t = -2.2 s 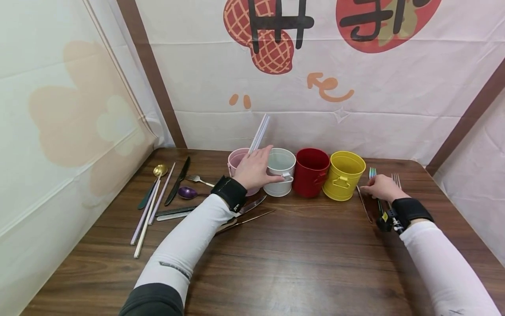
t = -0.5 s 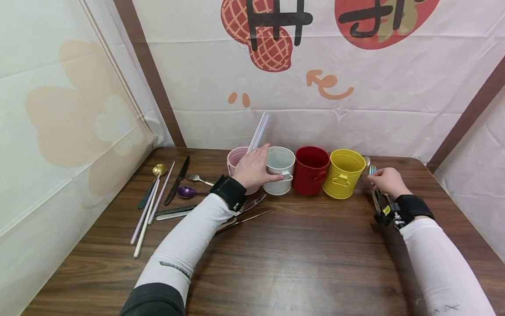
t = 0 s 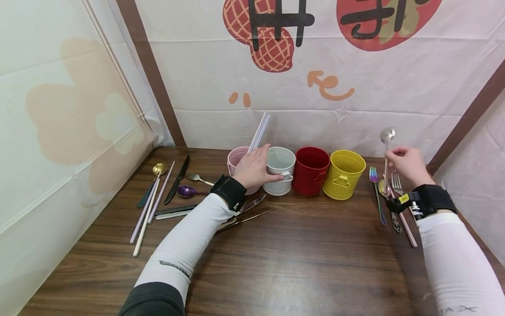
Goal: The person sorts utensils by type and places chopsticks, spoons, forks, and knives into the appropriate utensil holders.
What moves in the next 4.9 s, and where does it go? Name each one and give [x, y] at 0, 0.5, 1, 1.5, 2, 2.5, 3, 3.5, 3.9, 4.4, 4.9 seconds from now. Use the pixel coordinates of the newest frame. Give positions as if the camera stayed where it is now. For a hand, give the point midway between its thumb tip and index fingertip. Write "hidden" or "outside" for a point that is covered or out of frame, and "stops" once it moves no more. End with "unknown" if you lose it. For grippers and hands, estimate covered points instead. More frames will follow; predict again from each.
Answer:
silver spoon: [386, 163] [383, 121] [330, 116] [296, 146] [291, 153] [275, 158] stops
right hand: [375, 154] [371, 117] [320, 114] [286, 142] [281, 154] [278, 155] [288, 152] [327, 144] [360, 146] [379, 169] [381, 203]

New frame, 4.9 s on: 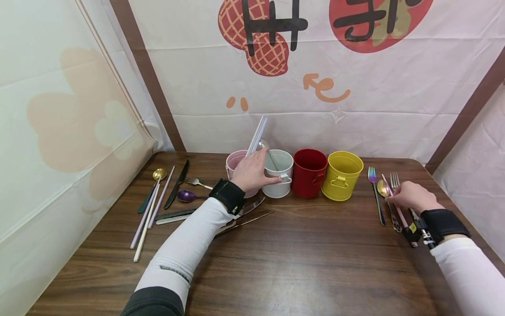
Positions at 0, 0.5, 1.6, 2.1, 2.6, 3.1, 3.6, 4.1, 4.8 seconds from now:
iridescent ornate spoon: [388, 203] [390, 202] [396, 187] [398, 145] [366, 109] [313, 125] [286, 152] [286, 159] [277, 161]
right hand: [380, 203] [378, 205] [385, 180] [384, 139] [352, 109] [301, 123] [278, 151] [277, 160] [276, 161]

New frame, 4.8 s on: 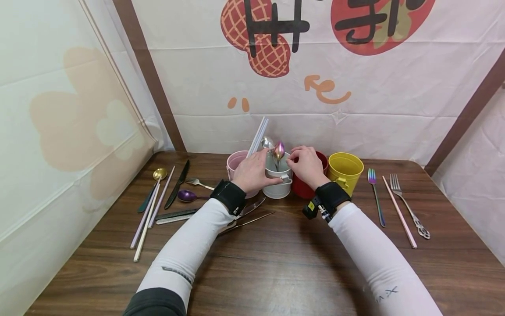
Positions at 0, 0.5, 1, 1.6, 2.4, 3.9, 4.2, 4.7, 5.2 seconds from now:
iridescent fork: [376, 197] [376, 197] [376, 197] [376, 197] [375, 195] [384, 192] [389, 174] [398, 133] [370, 116]
left hand: [265, 166] [265, 166] [267, 164] [288, 162] [297, 162] unknown
right hand: [277, 161] [283, 158] [314, 150] [366, 159] [361, 192] [367, 188] [376, 171] [388, 129] [358, 116]

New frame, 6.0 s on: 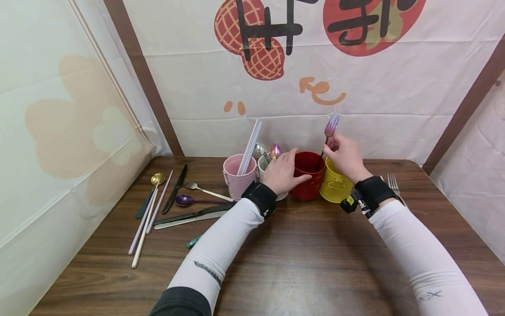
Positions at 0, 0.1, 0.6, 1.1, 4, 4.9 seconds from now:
iridescent fork: [324, 147] [323, 150] [318, 155] [301, 159] stops
ornate silver fork: [403, 202] [403, 202] [403, 202] [403, 202] hidden [400, 161]
right hand: [315, 147] [313, 150] [309, 157] [309, 157] unknown

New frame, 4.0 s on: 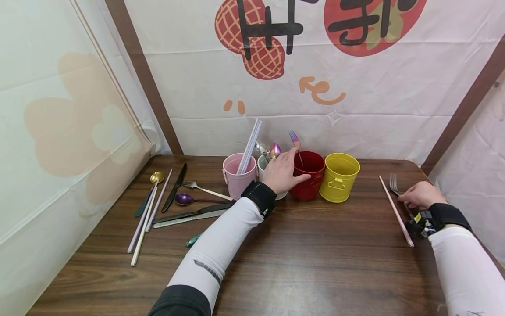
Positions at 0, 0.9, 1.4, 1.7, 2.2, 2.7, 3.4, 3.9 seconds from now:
ornate silver fork: hidden [400, 161] [379, 137] [366, 125] [338, 127] [316, 152] [309, 161] [309, 161]

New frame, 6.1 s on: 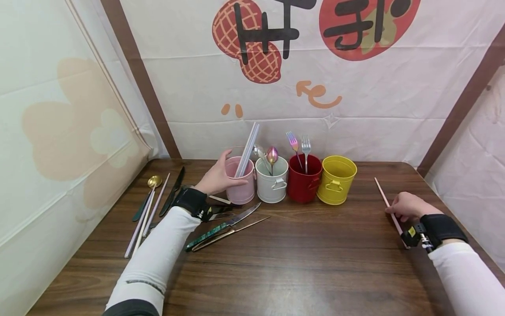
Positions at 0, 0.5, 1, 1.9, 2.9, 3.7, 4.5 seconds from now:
pink chopstick: hidden hidden hidden [336, 112] [259, 136] [248, 154] [248, 154]

